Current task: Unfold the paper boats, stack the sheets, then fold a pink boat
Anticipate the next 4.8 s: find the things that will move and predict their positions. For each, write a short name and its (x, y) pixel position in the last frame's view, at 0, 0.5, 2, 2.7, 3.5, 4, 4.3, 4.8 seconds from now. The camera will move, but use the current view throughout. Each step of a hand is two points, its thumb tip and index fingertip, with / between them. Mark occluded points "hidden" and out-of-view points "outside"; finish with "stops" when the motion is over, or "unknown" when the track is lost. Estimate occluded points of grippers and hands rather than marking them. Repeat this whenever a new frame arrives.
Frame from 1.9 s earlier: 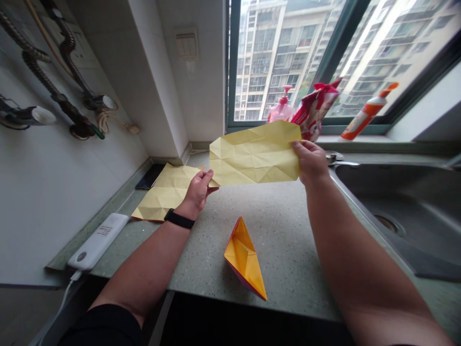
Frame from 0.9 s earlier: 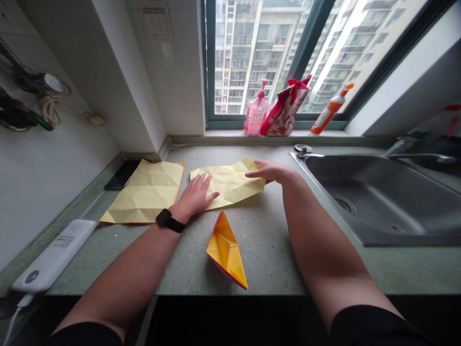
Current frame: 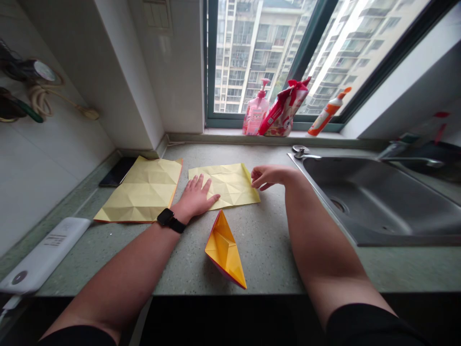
right hand: (251, 192)/(252, 182) (249, 197)/(250, 191) (269, 188)/(267, 181) (246, 166)/(250, 169) (213, 181)/(209, 174) (239, 176)/(242, 167) stops

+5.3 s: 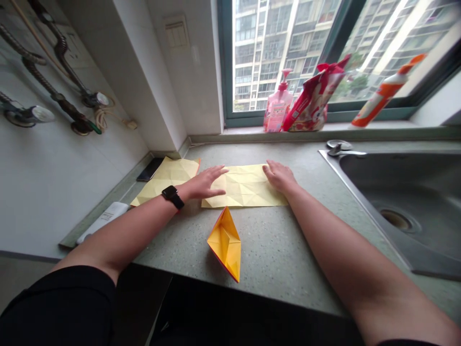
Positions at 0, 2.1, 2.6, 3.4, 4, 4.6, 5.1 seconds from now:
pale yellow creased paper sheet: (243, 185) hidden (161, 183) stops
right hand: (264, 167)/(265, 162) (274, 164)/(279, 156) (274, 165)/(279, 156) (275, 165)/(277, 156) (275, 164)/(273, 158) (246, 177)/(247, 180) (227, 220)/(241, 225)

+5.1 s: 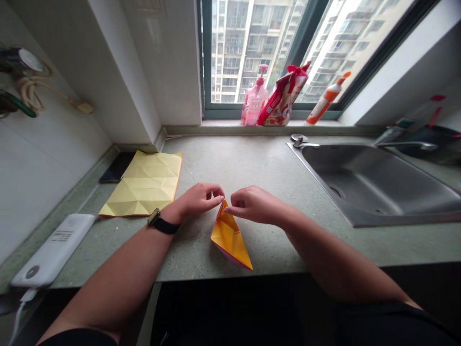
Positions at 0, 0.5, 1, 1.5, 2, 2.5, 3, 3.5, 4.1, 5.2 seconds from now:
golden yellow origami paper: (230, 235) (231, 236) (234, 234) (237, 228) (236, 226) (244, 209) (234, 183) (228, 186) (231, 178) (226, 171)
pink paper boat: (228, 256) (231, 255) (234, 252) (235, 245) (235, 243) (231, 230) (240, 242) stops
left hand: (222, 200)/(223, 204) (223, 204)/(223, 207) (222, 203)/(221, 207) (224, 200)/(226, 205) (225, 205)/(225, 208) (223, 205)/(224, 208) (232, 193)/(223, 174) (218, 185)/(221, 170) (216, 172)/(215, 181) (207, 161)/(216, 167)
right hand: (226, 214)/(240, 216) (230, 212)/(235, 214) (226, 212)/(229, 214) (226, 207)/(234, 208) (227, 208)/(234, 208) (246, 188)/(255, 190) (231, 178)/(236, 182) (229, 182)/(232, 185) (256, 163)/(258, 167) (232, 168)/(229, 169)

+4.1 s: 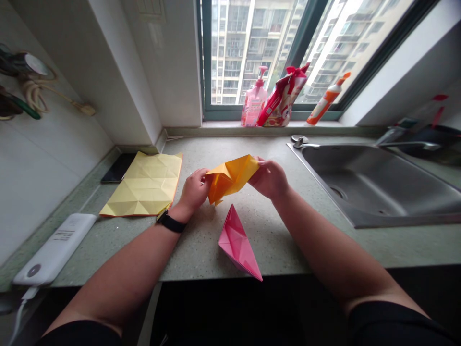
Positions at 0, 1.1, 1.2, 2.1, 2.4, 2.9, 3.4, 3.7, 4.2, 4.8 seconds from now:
golden yellow origami paper: (230, 178) (226, 171) (225, 169) (217, 179) (215, 169) (225, 162) (223, 161) (232, 160) (224, 165) (236, 158)
left hand: (215, 173)/(215, 181) (206, 161)/(216, 168) (206, 162)/(214, 167) (200, 161)/(205, 162) (183, 158)/(191, 159) (213, 168)/(217, 169) (202, 162)/(211, 162) (201, 163)/(204, 164) (204, 164)/(198, 161) (205, 167)/(205, 168)
right hand: (256, 163)/(258, 167) (231, 168)/(229, 169) (235, 166)/(232, 167) (227, 175)/(224, 177) (232, 167)/(229, 169) (241, 164)/(236, 165) (247, 157)/(243, 158) (262, 151)/(259, 154) (253, 161)/(250, 165) (270, 149)/(269, 154)

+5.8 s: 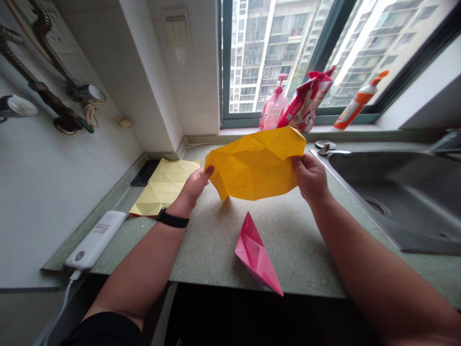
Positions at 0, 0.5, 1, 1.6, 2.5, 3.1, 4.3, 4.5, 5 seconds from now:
golden yellow origami paper: (254, 165) (240, 180) (211, 153) (241, 180) (241, 185) (241, 190) (241, 187) stops
left hand: (215, 164)/(216, 171) (198, 160)/(200, 166) (175, 154)/(181, 161) (241, 210)/(252, 210) (246, 217)/(239, 190) unknown
right hand: (291, 156)/(288, 161) (276, 164)/(274, 167) (278, 162)/(278, 166) (283, 167)/(277, 164) (271, 173)/(275, 165) (237, 172)/(238, 164) (235, 177)/(234, 167) (252, 168)/(254, 159) (247, 186)/(247, 175)

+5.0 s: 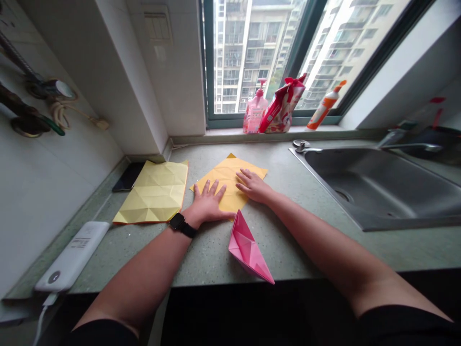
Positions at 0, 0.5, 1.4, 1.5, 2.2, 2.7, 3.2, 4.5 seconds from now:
golden yellow origami paper: (230, 184) (232, 183) (230, 182) (230, 181) (230, 180) (186, 159) (156, 188) (164, 188)
left hand: (236, 216)/(226, 187) (206, 185)/(200, 175) (193, 180)/(199, 174) (192, 179)/(199, 172) (198, 184)/(206, 176) (167, 168)/(160, 157) (129, 207)/(124, 195) (171, 188)/(165, 179)
right hand: (236, 185)/(235, 174) (239, 185)/(237, 176) (236, 195)/(229, 186) (235, 195)/(230, 186) (236, 193)/(230, 185) (246, 178)/(240, 172) (245, 180)/(238, 177) (244, 182)/(237, 184)

